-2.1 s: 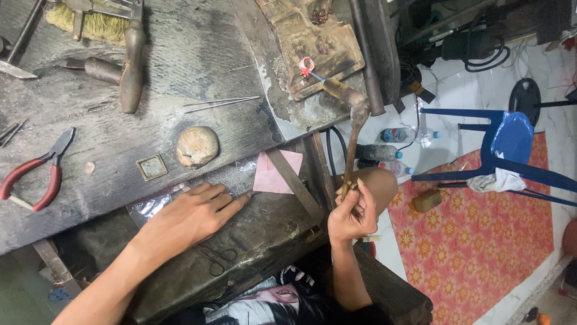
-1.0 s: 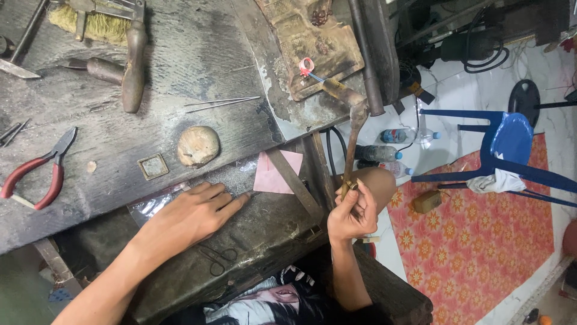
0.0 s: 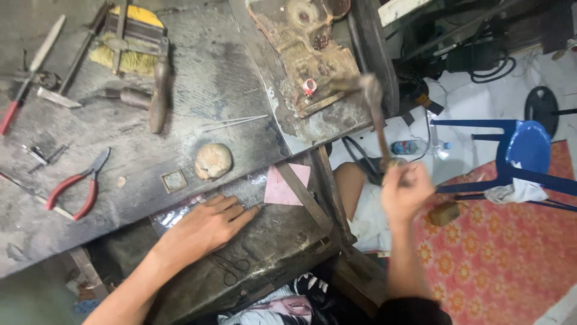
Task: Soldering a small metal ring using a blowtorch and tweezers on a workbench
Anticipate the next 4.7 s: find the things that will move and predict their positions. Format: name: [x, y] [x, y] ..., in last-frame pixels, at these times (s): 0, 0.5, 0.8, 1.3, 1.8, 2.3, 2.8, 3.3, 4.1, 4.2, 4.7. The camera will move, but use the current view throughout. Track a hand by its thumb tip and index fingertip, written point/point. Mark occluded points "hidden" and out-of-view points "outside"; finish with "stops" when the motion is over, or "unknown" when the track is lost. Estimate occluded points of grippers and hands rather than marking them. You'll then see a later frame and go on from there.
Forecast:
brass blowtorch: [378, 117] [381, 3] outside [380, 15] stops
metal tweezers: [234, 122] [234, 122] [234, 122] [223, 132] [259, 143] [353, 103] [336, 95] [338, 90] [343, 80] stops
small metal ring: [309, 87] [309, 87] [309, 87] [309, 87] [309, 87] [309, 87] [309, 87] [314, 82] [317, 66] [314, 63] [306, 69]
left hand: [238, 224]/[250, 215] [235, 224]/[260, 211] [237, 225]/[260, 213] stops
right hand: [398, 161]/[396, 174] [378, 3]/[382, 1] [367, 6]/[366, 4] [248, 128]/[249, 131] [277, 146]/[273, 150] [356, 109]/[360, 100] [344, 98]/[349, 97] [346, 92]/[351, 91] [347, 84]/[346, 86] [349, 84]/[348, 85] [348, 83]/[352, 84]

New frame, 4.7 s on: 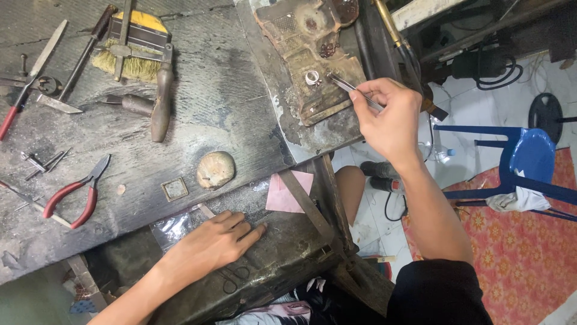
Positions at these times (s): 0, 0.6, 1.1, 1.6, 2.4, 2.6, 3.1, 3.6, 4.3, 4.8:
metal tweezers: [352, 90] [344, 96] [336, 100] [335, 101] [282, 143] [269, 134] [273, 141] [273, 141] [260, 136] [188, 216]
left hand: [240, 238]/[261, 225] [237, 237]/[262, 224] [238, 239]/[262, 224] [237, 237]/[261, 224] [241, 235]/[265, 223] [242, 236]/[266, 223] [243, 236]/[258, 228] [243, 251]/[237, 254] [125, 240]/[123, 235] [127, 240]/[123, 232]
right hand: [354, 93]/[358, 94] [348, 101]/[351, 101] [340, 101]/[343, 106] [339, 103]/[341, 106] [285, 150]/[289, 148] [269, 141]/[276, 131] [390, 104]/[394, 102] [320, 163]/[320, 168] [263, 147]/[267, 130] [190, 224]/[189, 218]

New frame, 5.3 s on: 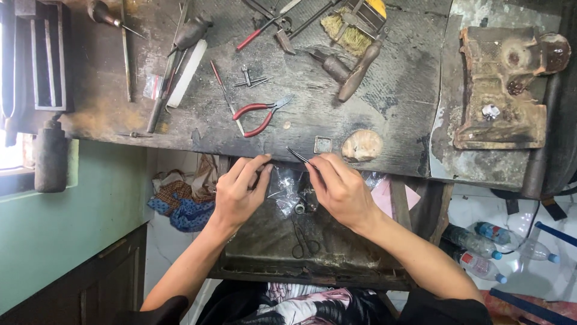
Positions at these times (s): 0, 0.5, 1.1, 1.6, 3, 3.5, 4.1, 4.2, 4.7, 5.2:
metal tweezers: [300, 157] [318, 164] [503, 146] [522, 131] [518, 124] [518, 123] [473, 144] [441, 150] [405, 138] [405, 138]
left hand: [267, 165]/[270, 157] [268, 165]/[271, 157] [268, 162]/[268, 155] [264, 159]/[263, 154] [263, 159]/[260, 155] [264, 160]/[262, 155] [264, 159]/[262, 155] [263, 159]/[262, 155] [264, 160]/[262, 157] [334, 197]/[336, 192]
right hand: [306, 166]/[307, 163] [325, 173]/[326, 171] [511, 151]/[514, 152] [545, 130]/[540, 135] [545, 124]/[538, 130] [543, 122]/[538, 128] [489, 154]/[484, 151] [456, 159]/[458, 156] [522, 150]/[506, 146] outside

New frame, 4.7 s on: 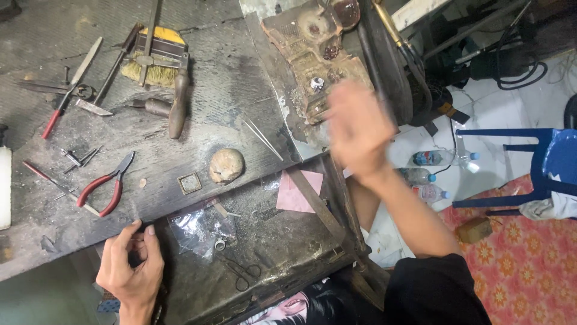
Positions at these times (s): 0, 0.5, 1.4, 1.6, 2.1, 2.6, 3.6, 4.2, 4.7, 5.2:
brass blowtorch: [387, 23] [384, 18] [457, 125] [446, 127] [428, 116] [416, 127] [407, 149] [398, 150] [364, 149] [356, 142]
blue lighter: hidden hidden hidden hidden hidden hidden [401, 121] [388, 108] [345, 184] [316, 199]
left hand: [143, 225]/[137, 224] [219, 227]/[215, 223] [416, 182]/[415, 184] [402, 184]/[408, 181] [387, 165]/[393, 174] [388, 186]/[393, 201] [381, 211]/[394, 197] [379, 213]/[382, 203] [369, 210]/[370, 199] [369, 202]/[365, 189]
right hand: [338, 109]/[327, 111] [382, 30]/[403, 43] [327, 262]/[321, 258] [348, 233]/[347, 232] [331, 206]/[331, 205] [338, 232]/[342, 224] [400, 112]/[395, 120] [376, 101]/[381, 98] [346, 192]/[348, 180] [393, 181]/[375, 172]

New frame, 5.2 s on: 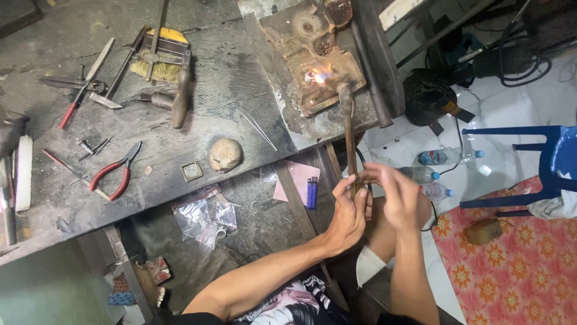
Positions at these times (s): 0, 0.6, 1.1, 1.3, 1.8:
brass blowtorch: [349, 134] [368, 123] [357, 124] [364, 121] [365, 121]
left hand: [363, 193]/[358, 180] [364, 208]/[357, 178] [347, 220]/[353, 187] [308, 209]/[321, 184] [251, 212]/[258, 210]
right hand: [385, 170]/[368, 163] [367, 170]/[373, 162] [373, 171]/[376, 167] [377, 171]/[379, 166] [382, 169]/[383, 166]

